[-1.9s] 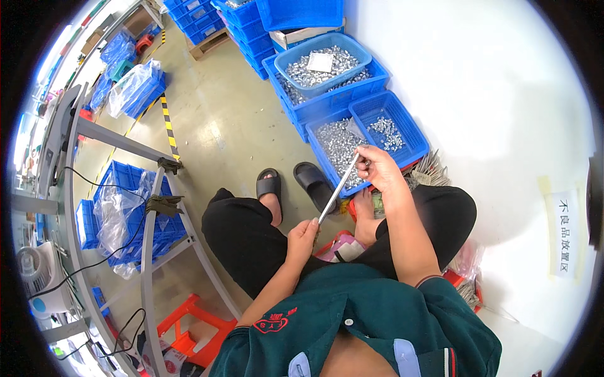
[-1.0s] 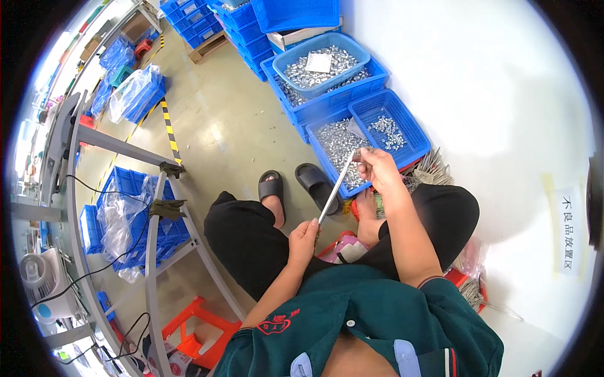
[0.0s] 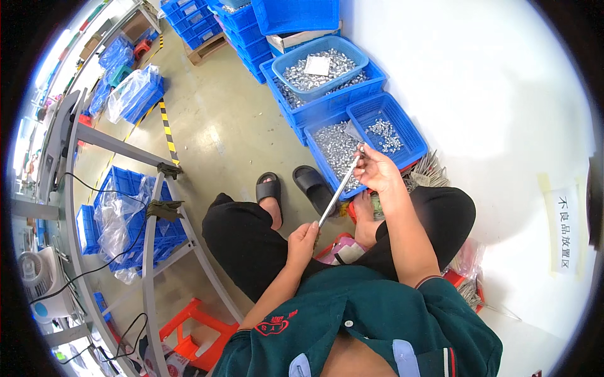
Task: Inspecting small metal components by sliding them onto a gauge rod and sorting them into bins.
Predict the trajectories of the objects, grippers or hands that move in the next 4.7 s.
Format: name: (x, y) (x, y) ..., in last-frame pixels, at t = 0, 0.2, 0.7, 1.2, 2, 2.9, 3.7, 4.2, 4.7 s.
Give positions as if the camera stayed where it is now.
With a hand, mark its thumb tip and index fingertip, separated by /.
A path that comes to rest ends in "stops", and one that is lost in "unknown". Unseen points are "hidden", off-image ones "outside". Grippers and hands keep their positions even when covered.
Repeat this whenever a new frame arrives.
long metal gauge rod: (338, 192) (337, 193) (337, 191) (313, 171) (316, 143) (377, 132) (340, 120) stops
small silver metal component: (361, 151) (358, 152) (363, 149) (380, 139) hidden hidden hidden hidden hidden
left hand: (315, 224)/(319, 234) (315, 223)/(319, 233) (313, 224)/(317, 234) (293, 208)/(299, 219) (290, 174)/(292, 188) (353, 148)/(351, 158) (316, 142)/(319, 147) (310, 143)/(313, 148) (307, 144)/(310, 149)
right hand: (365, 146)/(360, 148) (361, 149)/(356, 151) (357, 151)/(356, 151) (382, 144)/(377, 141) (463, 223)/(459, 224) (362, 150)/(360, 146) (348, 147)/(349, 139) (333, 154)/(336, 145) (336, 154)/(338, 159)

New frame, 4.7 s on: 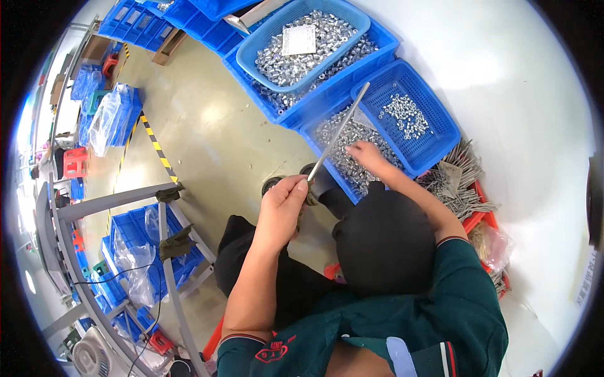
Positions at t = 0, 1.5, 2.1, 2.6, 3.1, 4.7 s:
long metal gauge rod: (336, 138) (321, 159) (320, 160) (326, 150) (331, 154) (324, 166)
handful of small silver metal components: (358, 155) (390, 110) (409, 123) (396, 129) (412, 118) (412, 129)
left hand: (298, 186)/(304, 185) (279, 208)/(287, 206) (277, 208)/(283, 204) (286, 204)/(295, 202) (284, 210)/(291, 208) (279, 216)/(286, 212)
right hand: (343, 150)/(346, 154) (373, 82)/(363, 94) (376, 102)/(367, 104) (382, 103)/(367, 111) (397, 76)/(383, 91) (390, 88)/(378, 98)

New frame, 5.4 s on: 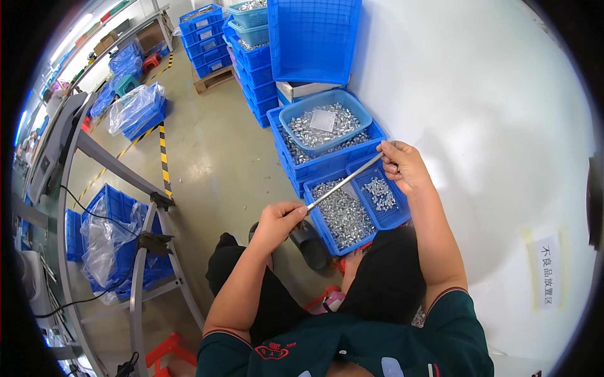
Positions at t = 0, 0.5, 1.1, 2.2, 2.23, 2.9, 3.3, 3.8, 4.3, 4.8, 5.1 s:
long metal gauge rod: (343, 183) (344, 178) (343, 180) (331, 172) (331, 172) (339, 184) (338, 184) (349, 170) (341, 164) (336, 174) (338, 180)
handful of small silver metal components: (394, 167) (394, 166) (386, 167) (383, 164) (383, 164) (391, 166) (390, 169) (362, 187) (359, 187) (376, 170) (384, 165)
left hand: (304, 210)/(304, 212) (305, 209)/(309, 216) (310, 208)/(313, 216) (294, 205)/(298, 216) (293, 205)/(298, 216) (297, 213)/(301, 222) (297, 213)/(300, 220) (314, 200)/(318, 210) (313, 194)/(316, 205) (303, 205)/(305, 214) (303, 208)/(305, 216)
right hand: (383, 144)/(381, 151) (386, 143)/(377, 146) (379, 144)/(370, 146) (378, 153)/(367, 149) (378, 152)/(367, 149) (387, 147)/(378, 148) (376, 151)/(375, 151) (343, 175)/(343, 175) (348, 176)/(341, 179) (369, 158)/(359, 158) (377, 148)/(370, 151)

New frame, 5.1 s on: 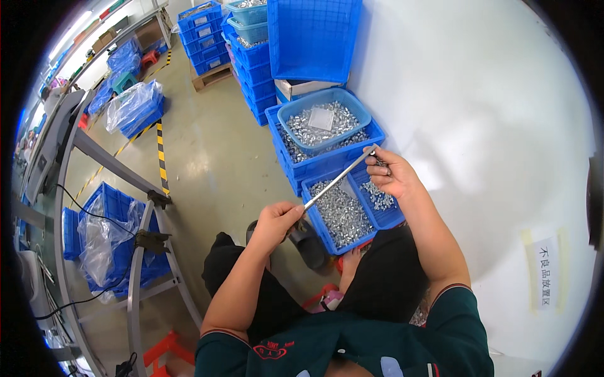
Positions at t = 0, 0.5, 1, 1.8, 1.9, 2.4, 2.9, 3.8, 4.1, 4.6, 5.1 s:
handful of small silver metal components: (383, 165) (375, 175) (362, 183) (385, 163) (386, 165) (348, 206) (365, 180) (383, 166) (385, 163) (385, 169) (365, 176)
right hand: (377, 147)/(369, 151) (361, 157)/(359, 160) (353, 172)/(344, 176) (380, 143)/(375, 149) (378, 145)/(373, 149) (329, 197)/(327, 204) (358, 166)/(349, 172) (377, 149)/(372, 152) (382, 143)/(378, 152) (372, 148)/(371, 153) (358, 162)/(349, 166)

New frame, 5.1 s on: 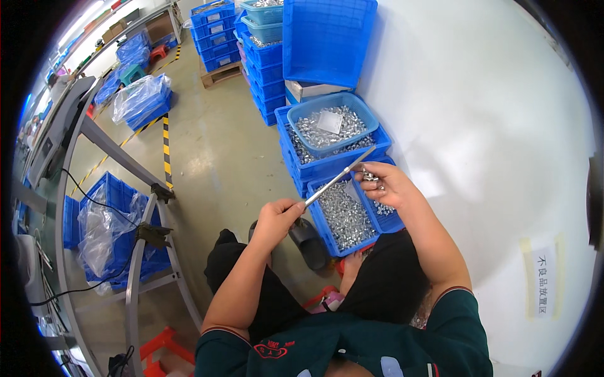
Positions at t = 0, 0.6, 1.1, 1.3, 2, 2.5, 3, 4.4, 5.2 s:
handful of small silver metal components: (373, 179) (393, 172) (358, 203) (381, 179) (393, 172) (364, 200) (392, 171) (371, 188) (378, 173)
right hand: (367, 165)/(358, 169) (387, 150)/(385, 156) (345, 193)/(338, 194) (373, 161)/(368, 166) (387, 148)/(381, 159) (349, 183)/(343, 190) (387, 153)/(380, 160) (355, 170)/(357, 176) (378, 160)/(370, 166)

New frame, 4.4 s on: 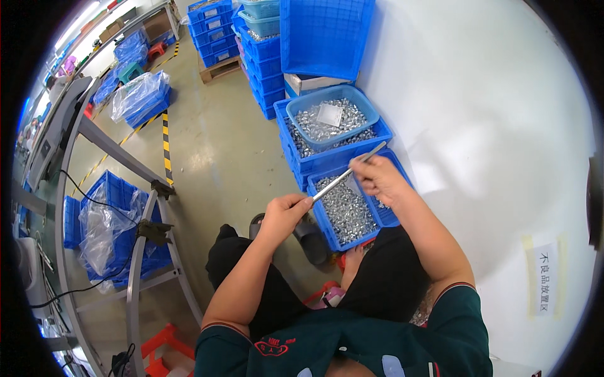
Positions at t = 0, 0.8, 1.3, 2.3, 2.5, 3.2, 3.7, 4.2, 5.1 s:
handful of small silver metal components: (372, 182) (379, 166) (396, 159) (389, 158) (392, 158) (394, 159) (396, 159) (393, 154) (403, 156)
left hand: (310, 201)/(310, 207) (304, 197)/(306, 206) (308, 204)/(307, 209) (314, 203)/(316, 211) (316, 203)/(318, 211) (320, 204)/(322, 213) (318, 205)/(322, 214) (319, 205)/(322, 217) (315, 206)/(317, 217)
right hand: (355, 163)/(358, 170) (379, 153)/(371, 159) (398, 136)/(388, 147) (389, 134)/(380, 144) (393, 132)/(383, 142) (391, 136)/(382, 141) (392, 136)/(382, 141) (395, 134)/(382, 138) (401, 138)/(395, 142)

